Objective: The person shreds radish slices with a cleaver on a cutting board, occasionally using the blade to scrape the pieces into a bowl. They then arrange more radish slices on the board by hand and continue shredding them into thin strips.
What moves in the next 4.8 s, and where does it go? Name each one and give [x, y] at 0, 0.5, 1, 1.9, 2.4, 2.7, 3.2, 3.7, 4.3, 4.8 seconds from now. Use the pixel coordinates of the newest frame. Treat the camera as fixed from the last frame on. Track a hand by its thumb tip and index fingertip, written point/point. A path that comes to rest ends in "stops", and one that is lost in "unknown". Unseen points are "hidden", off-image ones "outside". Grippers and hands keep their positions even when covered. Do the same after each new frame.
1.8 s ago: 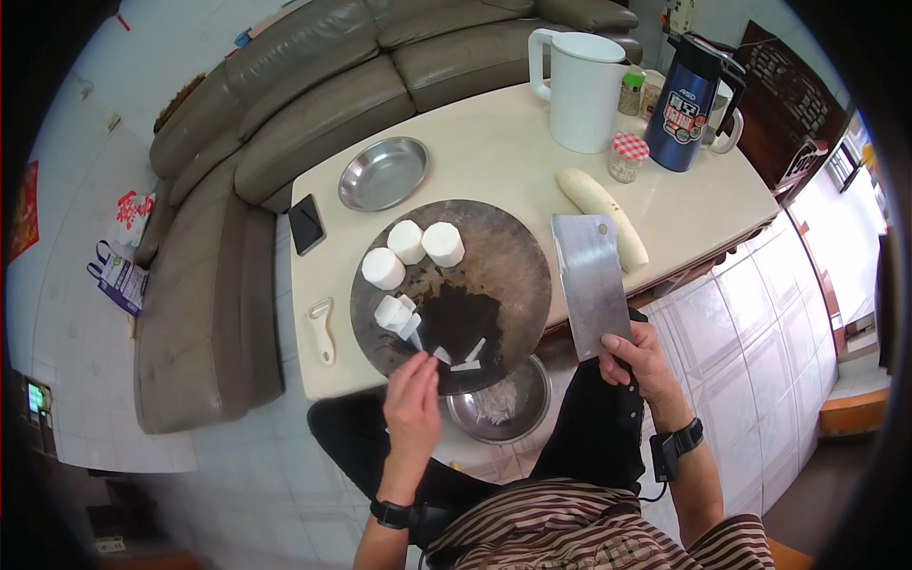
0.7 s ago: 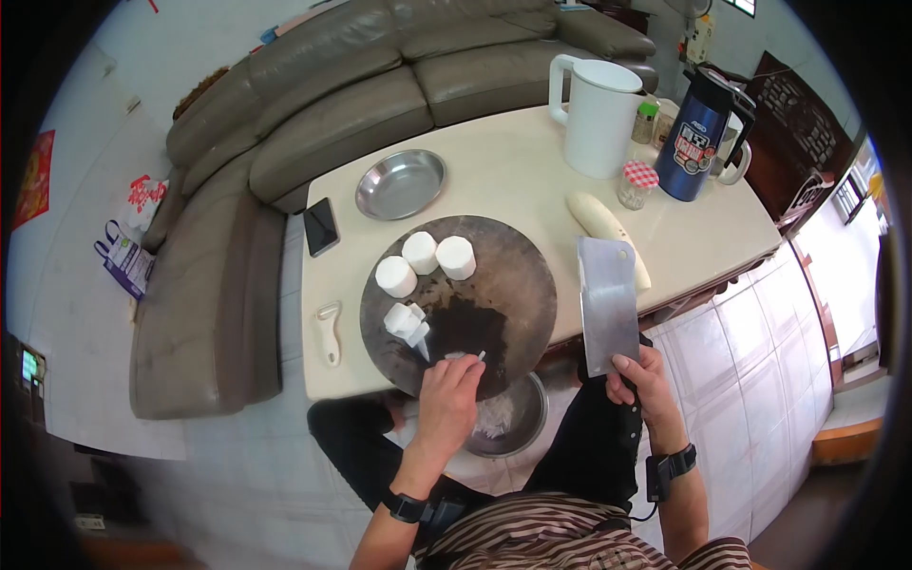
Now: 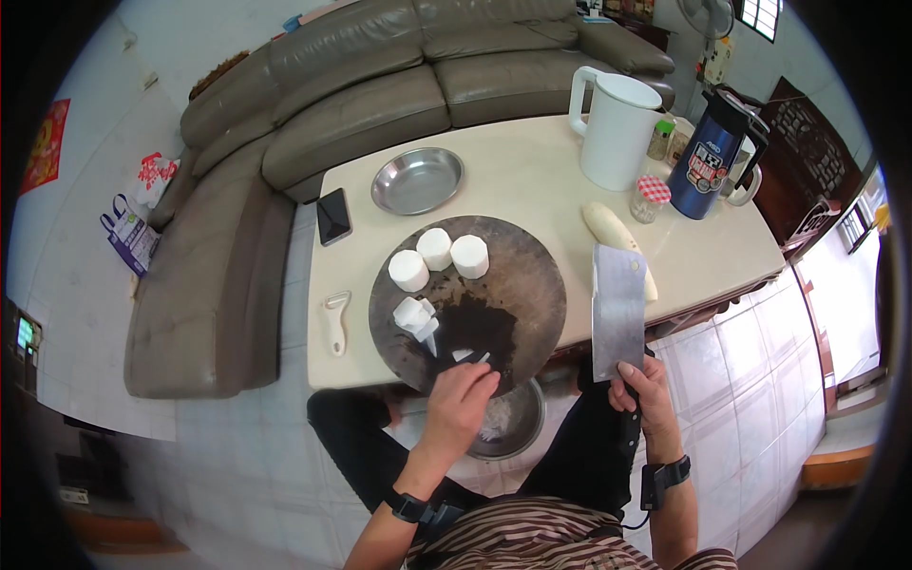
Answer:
steel cleaver with black handle: [618, 315] [621, 315] [623, 315] [623, 315] [622, 316] [584, 355] [517, 387] [515, 370] [508, 414] [534, 391]
thin white radish slice: [479, 383] [479, 383] [479, 383] [479, 383] [479, 383] [479, 383] [483, 387] [473, 383] [460, 424] [479, 388]
thin white radish slice: [430, 343] [437, 340] [443, 336] [469, 343] stops
left hand: [485, 392]/[495, 379] [428, 354]/[433, 343] [434, 357]/[443, 341] [433, 375]/[439, 346] [437, 374]/[439, 352] [452, 403]/[445, 385] [456, 404]/[469, 386] [457, 396]/[457, 380] [457, 425]/[449, 406] [464, 427]/[456, 414]
right hand: [623, 364]/[619, 374] [627, 365]/[622, 374] [628, 366]/[622, 375] [628, 364]/[622, 373] [627, 363]/[620, 368] [605, 405]/[605, 407] [581, 415]/[578, 403] [558, 403]/[561, 415] [557, 455]/[567, 462] [577, 438]/[582, 447]

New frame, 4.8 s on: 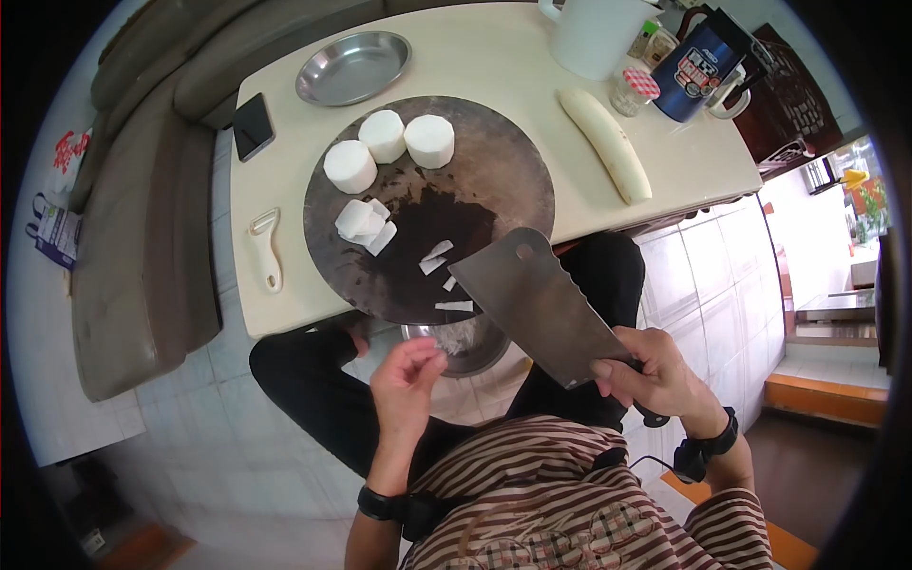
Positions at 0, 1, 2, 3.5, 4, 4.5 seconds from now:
steel cleaver with black handle: [537, 308] [483, 319] [433, 314] [406, 302] [440, 267] [448, 254]
left hand: [443, 357]/[430, 342] [462, 348]/[463, 324] [459, 352]/[461, 330] [455, 349]/[461, 326] [463, 337]/[459, 299] [471, 349]/[466, 318]
right hand: [599, 365]/[603, 376] [586, 339]/[562, 307] [538, 337]/[532, 315] [509, 324]/[506, 315] [525, 305]/[539, 298] [531, 307]/[552, 305]

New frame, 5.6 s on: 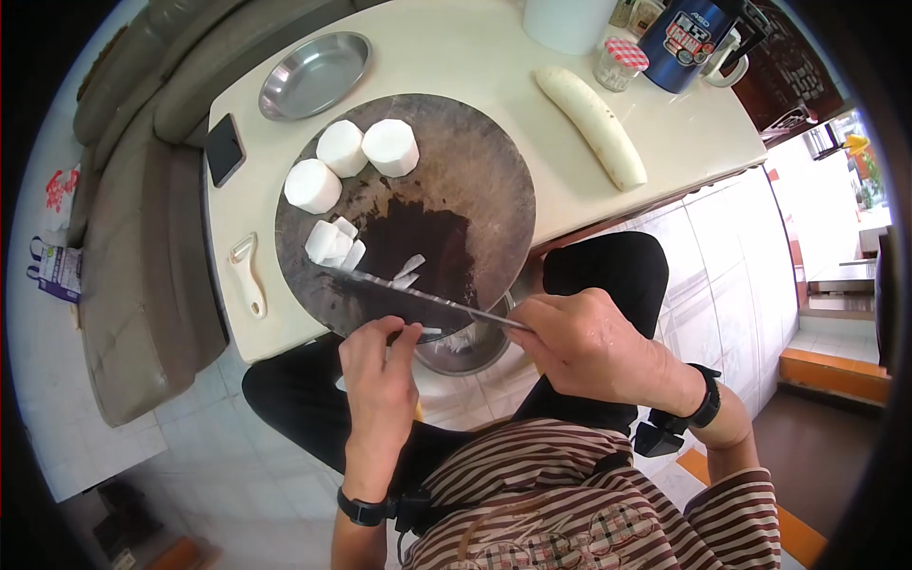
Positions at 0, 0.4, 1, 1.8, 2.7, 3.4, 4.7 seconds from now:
steel cleaver with black handle: [420, 302] [411, 336] [419, 339] [382, 334] [391, 304] [413, 318] [491, 273]
left hand: [399, 350]/[412, 328] [423, 361]/[423, 346] [421, 364]/[420, 351] [420, 368]/[424, 345] [417, 372]/[417, 355] [445, 344]/[438, 337] [430, 376]/[439, 342]
right hand: [520, 338]/[537, 331] [531, 359]/[523, 346] [535, 362]/[526, 346] [496, 356]/[488, 342] [481, 321]/[493, 313] [496, 355]/[513, 354] [543, 343]/[551, 367]

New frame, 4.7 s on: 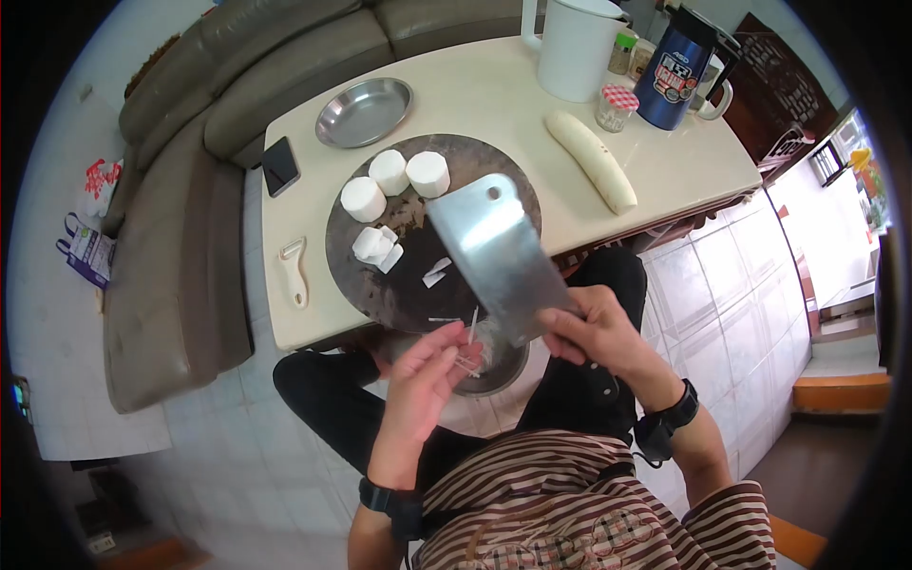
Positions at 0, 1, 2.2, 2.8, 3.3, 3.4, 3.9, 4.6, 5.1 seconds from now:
steel cleaver with black handle: [502, 259] [562, 231] [563, 230] [547, 239] [467, 314] [471, 318] [473, 324] [458, 320] [449, 316]
thin white radish slice: [433, 278] [433, 278] [433, 278] [440, 299] [441, 311] stops
left hand: [449, 350]/[458, 323] [449, 338]/[472, 313] [434, 291]/[428, 269] [427, 314]/[435, 295] [430, 342]/[439, 316] [428, 344]/[437, 316] [432, 350]/[438, 324] [431, 345]/[439, 327] [430, 355]/[437, 339]
right hand: [543, 315]/[551, 340] [591, 275]/[588, 296] [595, 273]/[590, 292] [583, 280]/[583, 301] [562, 340]/[560, 325] [566, 347]/[563, 329] [567, 351]/[565, 332] [551, 344]/[551, 328] [544, 342]/[543, 328]

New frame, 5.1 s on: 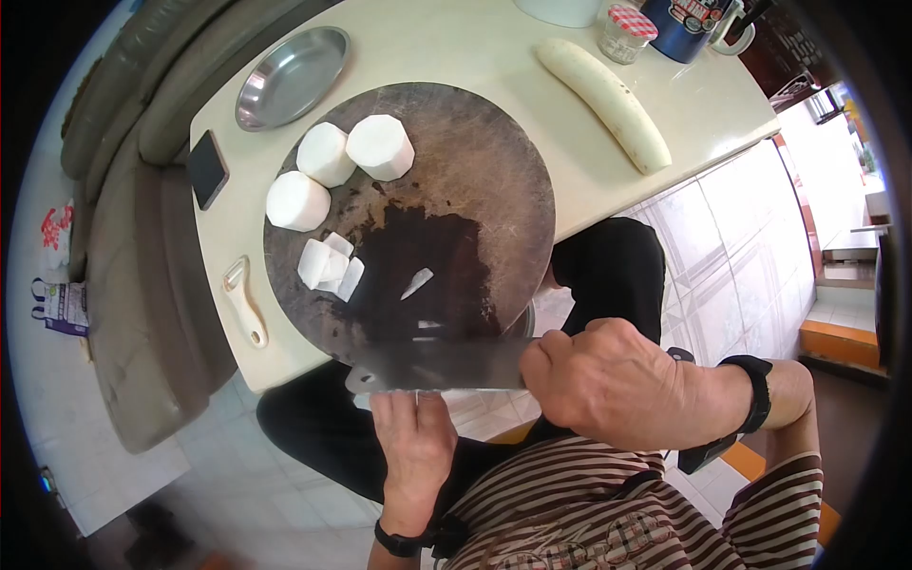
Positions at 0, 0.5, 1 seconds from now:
steel cleaver with black handle: [442, 365] [463, 366] [443, 356]
right hand: [573, 387]/[572, 372] [590, 388]/[591, 373] [572, 378]/[568, 364]

